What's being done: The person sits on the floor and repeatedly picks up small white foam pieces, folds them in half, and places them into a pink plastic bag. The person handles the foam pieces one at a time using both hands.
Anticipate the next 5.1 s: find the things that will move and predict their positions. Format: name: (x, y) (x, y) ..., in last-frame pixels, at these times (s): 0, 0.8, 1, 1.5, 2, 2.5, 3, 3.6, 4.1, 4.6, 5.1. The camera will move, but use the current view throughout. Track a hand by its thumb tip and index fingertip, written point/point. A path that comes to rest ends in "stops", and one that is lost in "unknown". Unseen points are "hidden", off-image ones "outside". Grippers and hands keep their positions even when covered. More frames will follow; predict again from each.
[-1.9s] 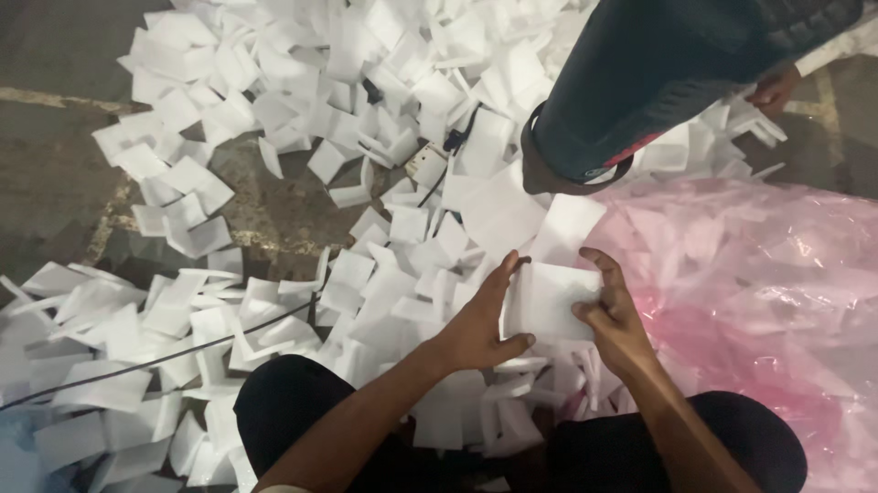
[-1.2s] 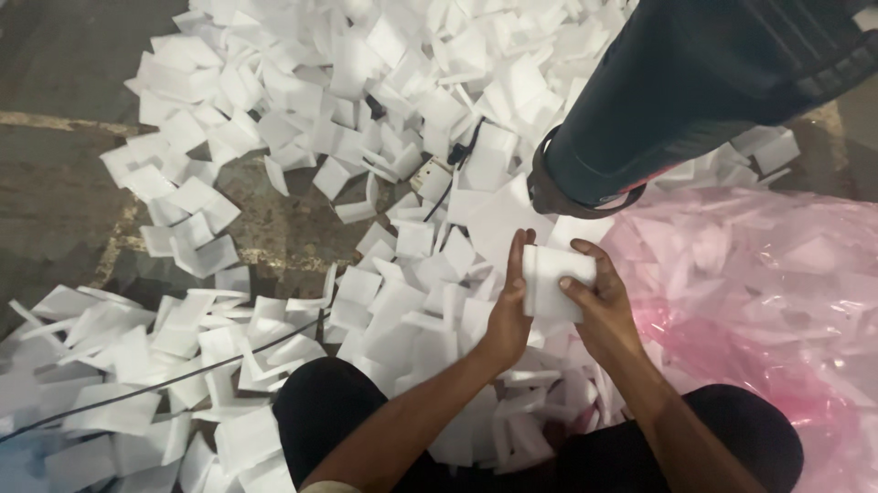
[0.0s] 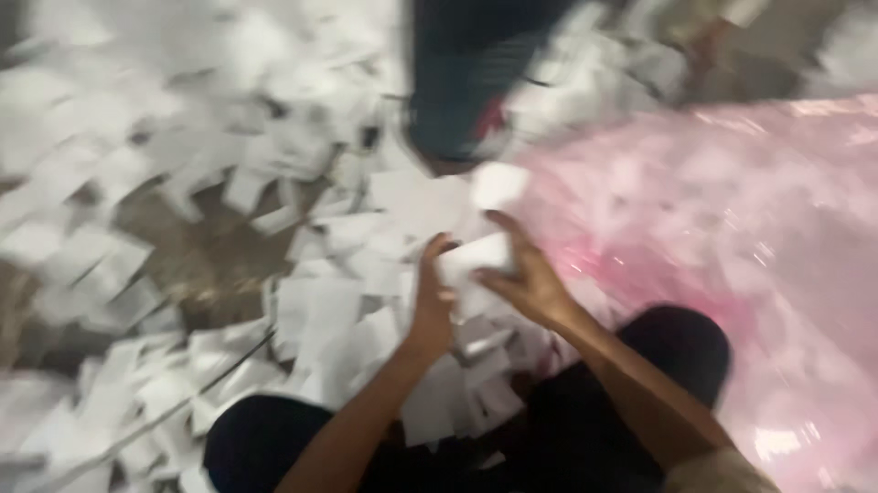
pink plastic bag: (727, 246) (808, 280) (798, 277) (673, 225) stops
folded white foam piece: hidden (447, 310) (453, 309) (471, 303) (459, 271) (423, 280) (429, 275) (432, 222) (431, 275) (432, 282) (422, 210)
white foam triangle: hidden hidden hidden hidden (724, 238) (464, 268) (472, 249) (466, 195) (466, 263) (469, 269) (464, 207)
left hand: (457, 288)/(443, 235) (429, 294)/(425, 265) (438, 297)/(431, 267) (456, 295)/(449, 262) (441, 287)/(421, 242) (424, 297)/(397, 256) (438, 286)/(414, 243) (427, 201)/(410, 170) (444, 305)/(415, 246) (431, 275)/(401, 232) (413, 196)/(395, 181)
right hand: (475, 272)/(489, 208) (743, 243)/(752, 231) (697, 266)/(707, 260) (632, 293)/(642, 270) (717, 248)/(724, 232) (481, 274)/(472, 245) (484, 261)/(470, 239) (477, 183)/(457, 176) (455, 323)/(472, 245) (465, 290)/(473, 236) (477, 195)/(452, 193)

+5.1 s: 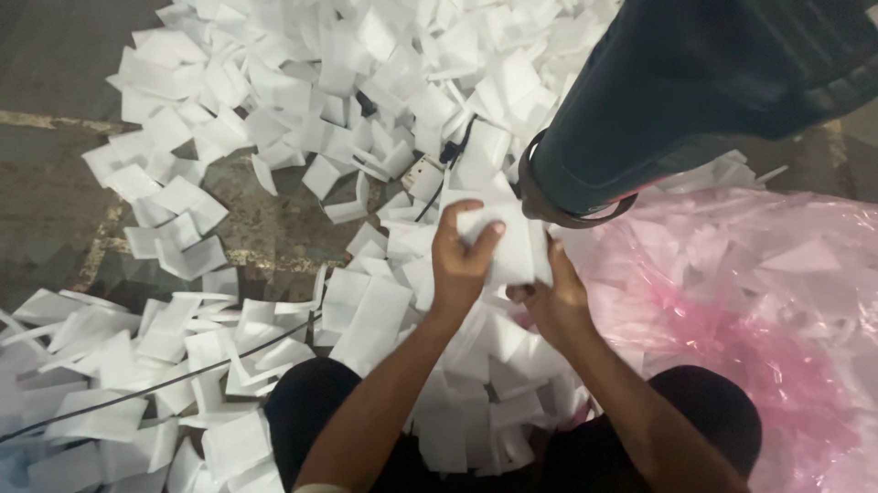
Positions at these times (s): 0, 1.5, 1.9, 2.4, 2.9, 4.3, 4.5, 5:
folded white foam piece: hidden hidden (497, 361) (549, 325) (508, 329) (501, 315) (503, 309) (505, 256)
white foam triangle: hidden hidden hidden (773, 334) (550, 327) (545, 317) (547, 310) (547, 258)
left hand: (497, 231)/(481, 211) (464, 318)/(490, 305) (472, 358)/(474, 346) (525, 315)/(525, 277) (502, 350)/(479, 294) (514, 357)/(484, 275) (510, 340)/(475, 259) (508, 252)/(485, 207)
right hand: (560, 244)/(529, 233) outside (590, 362)/(593, 331) (793, 350)/(797, 314) (552, 345)/(552, 294) (525, 351)/(554, 285) (532, 335)/(552, 273) (560, 257)/(533, 241)

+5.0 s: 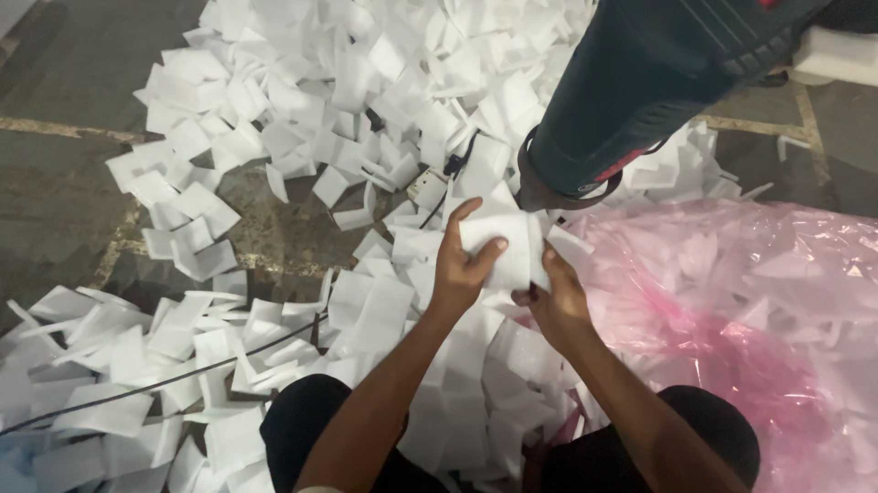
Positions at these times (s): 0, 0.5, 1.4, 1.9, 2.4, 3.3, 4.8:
folded white foam piece: (498, 249) (491, 224) hidden hidden hidden hidden hidden
white foam triangle: (538, 252) (529, 236) hidden hidden hidden hidden hidden
left hand: (501, 244)/(480, 203) (496, 212)/(471, 177) (494, 352)/(497, 318) (506, 352)/(524, 323) (529, 367)/(558, 340) (496, 319)/(482, 283) (506, 338)/(491, 284)
right hand: (549, 249)/(524, 237) (545, 225)/(523, 220) outside (582, 384)/(602, 349) (640, 385)/(654, 364) (532, 331)/(532, 278) (524, 334)/(540, 281)

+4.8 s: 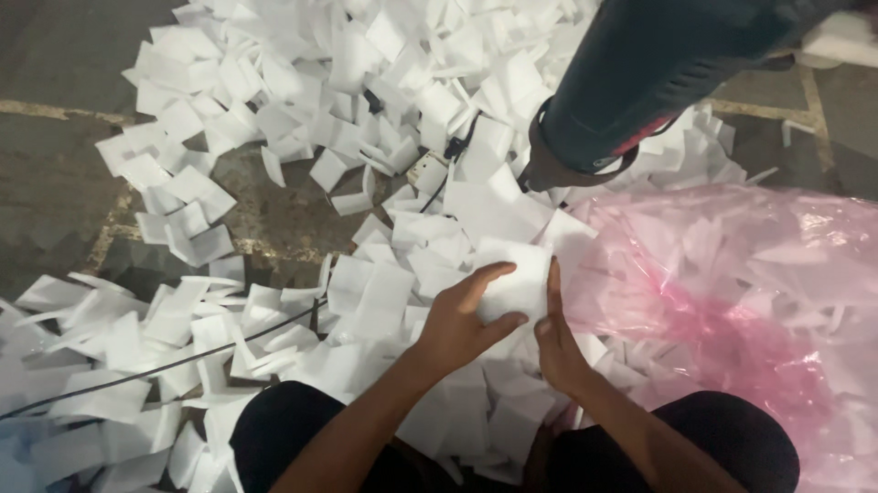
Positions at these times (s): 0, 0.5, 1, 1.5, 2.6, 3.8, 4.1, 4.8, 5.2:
folded white foam piece: (512, 281) (512, 288) (507, 260) (515, 186) hidden hidden hidden hidden hidden
white foam triangle: (547, 281) (556, 288) (546, 272) (550, 204) hidden hidden hidden hidden hidden
folded white foam piece: hidden hidden hidden hidden hidden (546, 299) (517, 277) (501, 291) (504, 253)
white foam triangle: hidden hidden hidden hidden hidden (598, 292) (573, 283) (539, 269) (545, 227)
left hand: (523, 322)/(508, 267) (517, 315)/(483, 243) (505, 246)/(483, 203) (509, 165)/(484, 134) (480, 344)/(485, 296) (513, 297)/(502, 235) (506, 310)/(509, 289) (510, 299)/(493, 251) (512, 239)/(500, 209)
right hand: (540, 318)/(555, 265) (530, 328)/(562, 268) (560, 268)/(528, 262) (568, 180)/(522, 203) (850, 327)/(854, 306) (624, 293)/(604, 273) (593, 283)/(584, 253) (552, 295)/(550, 249) (568, 235)/(525, 228)

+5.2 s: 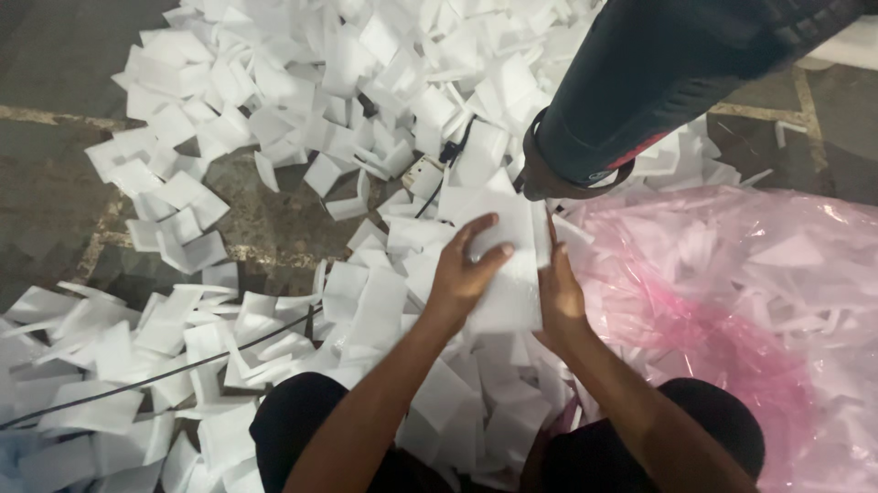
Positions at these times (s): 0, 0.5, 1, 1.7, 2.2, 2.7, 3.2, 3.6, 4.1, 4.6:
folded white foam piece: (501, 263) (497, 265) (494, 290) (488, 294) (499, 223) (498, 247) (505, 278) hidden hidden hidden
white foam triangle: (540, 236) (533, 249) (535, 290) (528, 299) (538, 229) (530, 244) (533, 272) hidden hidden hidden
folded white foam piece: hidden hidden hidden hidden hidden hidden hidden hidden (464, 366) (504, 308)
left hand: (508, 249)/(495, 219) (511, 263)/(494, 221) (505, 339)/(491, 270) (491, 275)/(474, 251) (497, 197)/(482, 185) (501, 228)/(487, 213) (493, 289)/(479, 253) (437, 366)/(461, 347) (455, 371)/(456, 343) (484, 314)/(476, 257)
right hand: (564, 243)/(521, 236) (553, 258)/(538, 222) (513, 341)/(546, 270) (534, 305)/(517, 272) (559, 219)/(522, 219) (535, 259)/(543, 218) (530, 289)/(539, 244) unknown

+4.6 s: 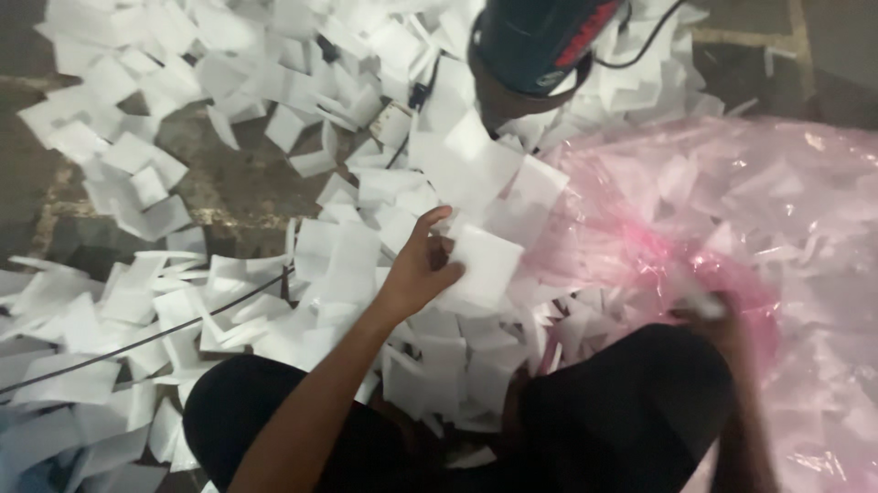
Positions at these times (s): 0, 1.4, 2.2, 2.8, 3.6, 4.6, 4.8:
folded white foam piece: (481, 264) (476, 213) (469, 246) (465, 250) (467, 143) hidden hidden
white foam triangle: (694, 293) (514, 181) (504, 241) (505, 246) (506, 156) hidden hidden
left hand: (461, 270)/(451, 213) (474, 191)/(464, 162) (480, 277)/(460, 211) (473, 242)/(454, 200) (464, 111)/(447, 99) (472, 237)/(463, 210) (479, 230)/(473, 210)
right hand: (681, 298)/(700, 288) (529, 190)/(500, 183) (489, 284)/(515, 214) (498, 263)/(507, 208) (522, 132)/(481, 137) outside/(871, 215) (848, 272)/(827, 264)

